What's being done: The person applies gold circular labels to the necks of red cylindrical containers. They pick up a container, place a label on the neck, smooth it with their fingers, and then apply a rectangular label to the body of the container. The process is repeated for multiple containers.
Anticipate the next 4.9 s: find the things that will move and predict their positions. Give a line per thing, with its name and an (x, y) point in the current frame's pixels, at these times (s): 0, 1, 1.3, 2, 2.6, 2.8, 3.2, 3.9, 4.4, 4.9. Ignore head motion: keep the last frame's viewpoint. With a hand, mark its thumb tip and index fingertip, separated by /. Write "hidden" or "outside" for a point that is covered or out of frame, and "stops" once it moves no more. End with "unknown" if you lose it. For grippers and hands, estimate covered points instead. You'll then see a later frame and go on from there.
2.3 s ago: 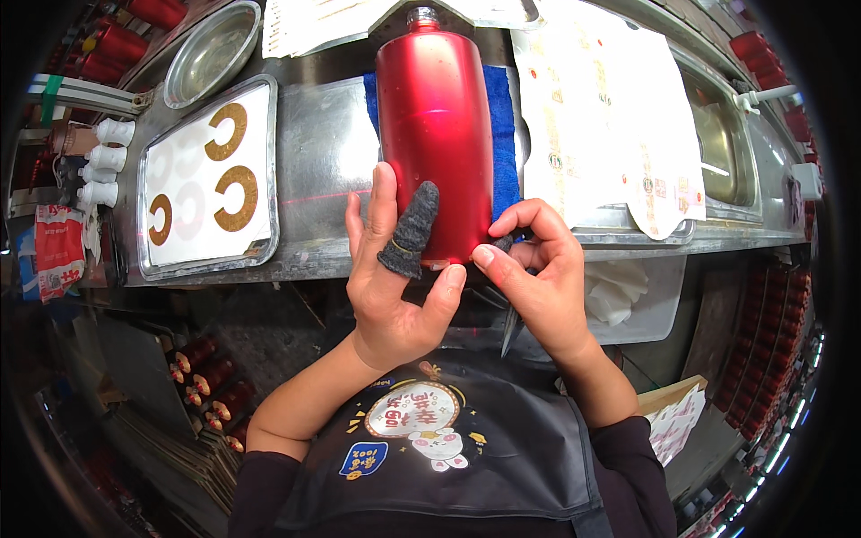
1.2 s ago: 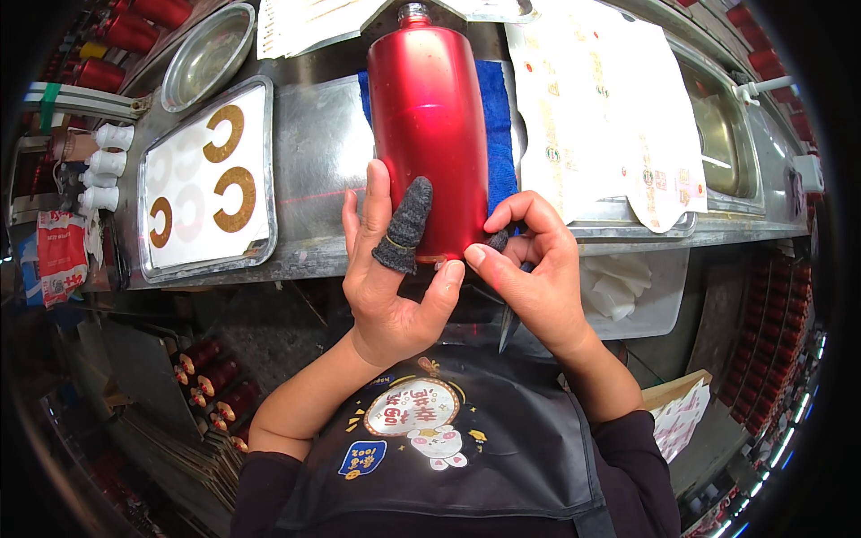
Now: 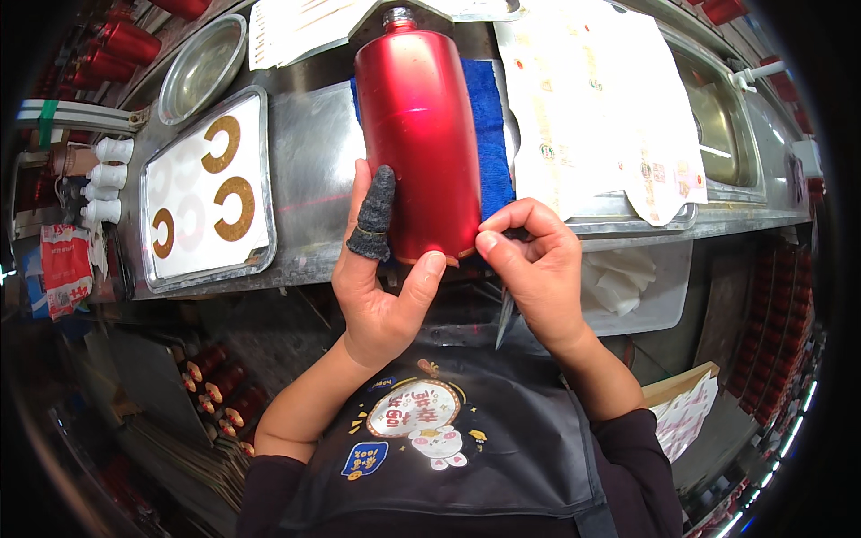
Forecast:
red metallic bottle: (418, 141) (418, 144) (421, 143) (408, 143) (443, 133) (432, 138) (435, 132) (459, 123) (454, 127) (410, 121)
gold-lettered body decal: hidden hidden hidden hidden hidden hidden (579, 10) (524, 28) (524, 30) outside
dark blue squeegee card: (506, 315) (487, 324) (490, 323) (517, 316) hidden hidden hidden (567, 76) (566, 61) (595, 33)
left hand: (433, 256)/(383, 173) (417, 294)/(417, 256) (411, 289)/(415, 258) (462, 269)/(457, 245) (444, 236)/(431, 169) (416, 245)/(361, 178) (434, 244)/(419, 167) (421, 250)/(407, 181) (421, 250)/(405, 178) (443, 264)/(405, 164)
right hand: (484, 234)/(483, 233) (459, 244)/(482, 230) (465, 241)/(479, 230) (516, 239)/(511, 226) (475, 284)/(468, 257) (470, 287)/(466, 259) (530, 185)/(526, 161) (566, 36)/(567, 31) (570, 26)/(566, 25) outside

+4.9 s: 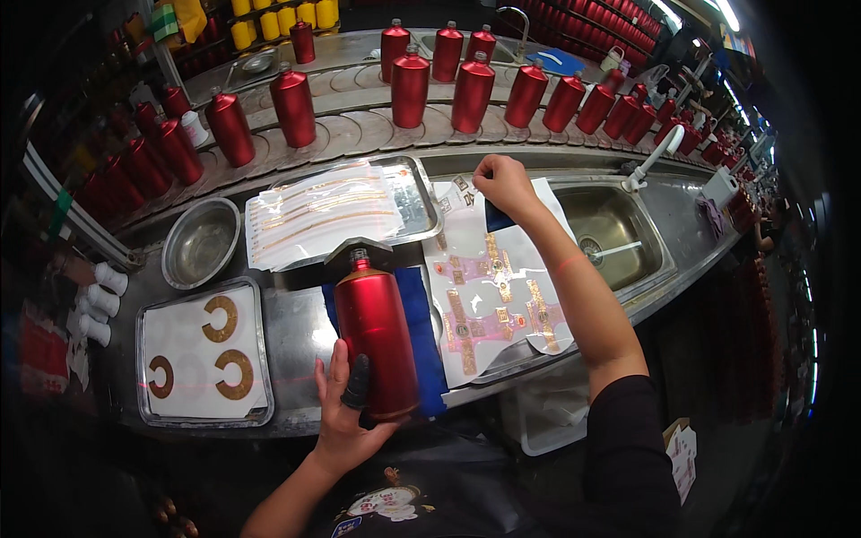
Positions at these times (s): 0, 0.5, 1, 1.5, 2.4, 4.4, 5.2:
red metallic bottle: (375, 339) (347, 347) (347, 347) (347, 347) (333, 346) (342, 334) (348, 334)
gold-lettered body decal: (461, 196) (484, 198) (521, 368) (386, 360) (363, 346) (375, 338) (375, 339)
dark blue squeegee card: (496, 218) (561, 202) (614, 276) (461, 295) hidden hidden hidden
left hand: (401, 419)/(370, 357) (314, 363)/(320, 337) (449, 357)/(445, 321) (344, 392)/(318, 352) (381, 387)/(358, 321) (374, 400)/(334, 337) (370, 392)/(324, 330)
right hand: (478, 180)/(479, 179) (506, 163)/(510, 153) (576, 311)/(577, 298) (381, 296)/(382, 284) (390, 384)/(371, 306) (399, 388)/(379, 306) (396, 390)/(378, 308)

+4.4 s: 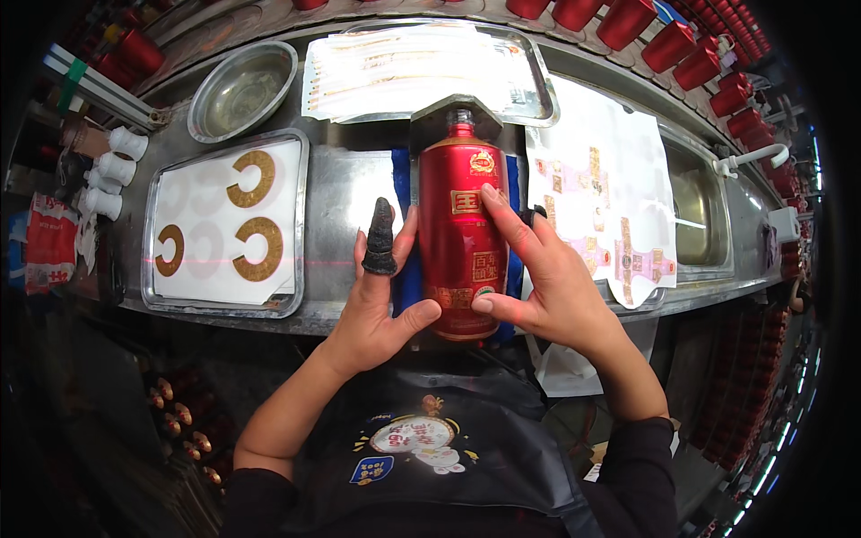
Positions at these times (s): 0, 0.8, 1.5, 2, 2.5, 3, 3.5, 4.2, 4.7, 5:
red metallic bottle: (463, 231) (469, 232) (479, 248) (494, 253) (486, 252) (492, 251) (487, 251) (483, 251) (495, 238) (478, 226)
gold-lettered body decal: (480, 239) (472, 240) (471, 241) stops
left hand: (438, 311)/(405, 219) (436, 300)/(391, 207) (427, 303)/(392, 212) (434, 304)/(404, 218) (423, 282)/(397, 209) (439, 305)/(416, 227) (448, 306)/(419, 224) (445, 305)/(420, 226) (448, 309)/(413, 210) unknown
right hand: (476, 304)/(481, 195) (469, 305)/(473, 196) (483, 285)/(492, 191) (483, 305)/(488, 203) (482, 306)/(484, 206) (503, 288)/(518, 204) (488, 302)/(512, 203) (491, 294)/(512, 201) (484, 282)/(492, 189) (475, 281)/(472, 192)

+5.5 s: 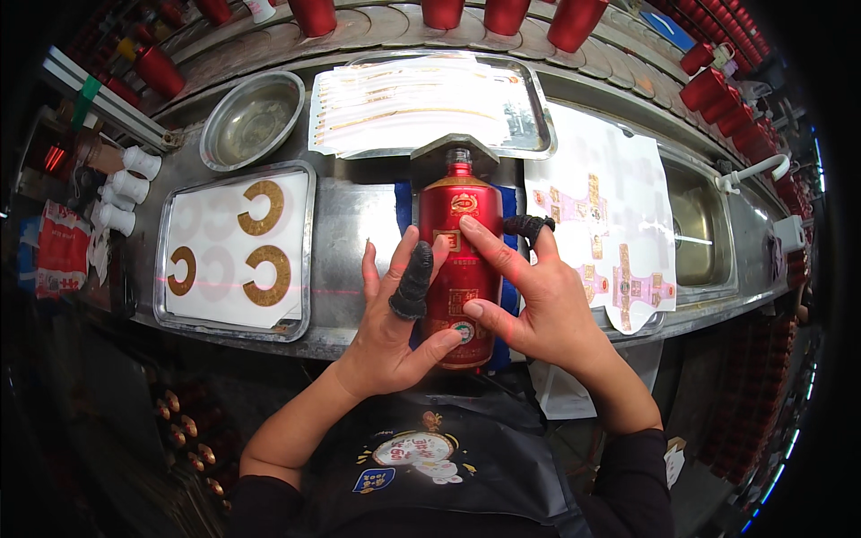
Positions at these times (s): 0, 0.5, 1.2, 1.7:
dark blue squeegee card: hidden (556, 297) (512, 229) (515, 265)
left hand: (458, 337)/(435, 246) (454, 342)/(413, 240) unknown
right hand: (474, 314)/(470, 227) (548, 219)/(544, 182) (485, 237)/(475, 208) (494, 258)/(516, 228)

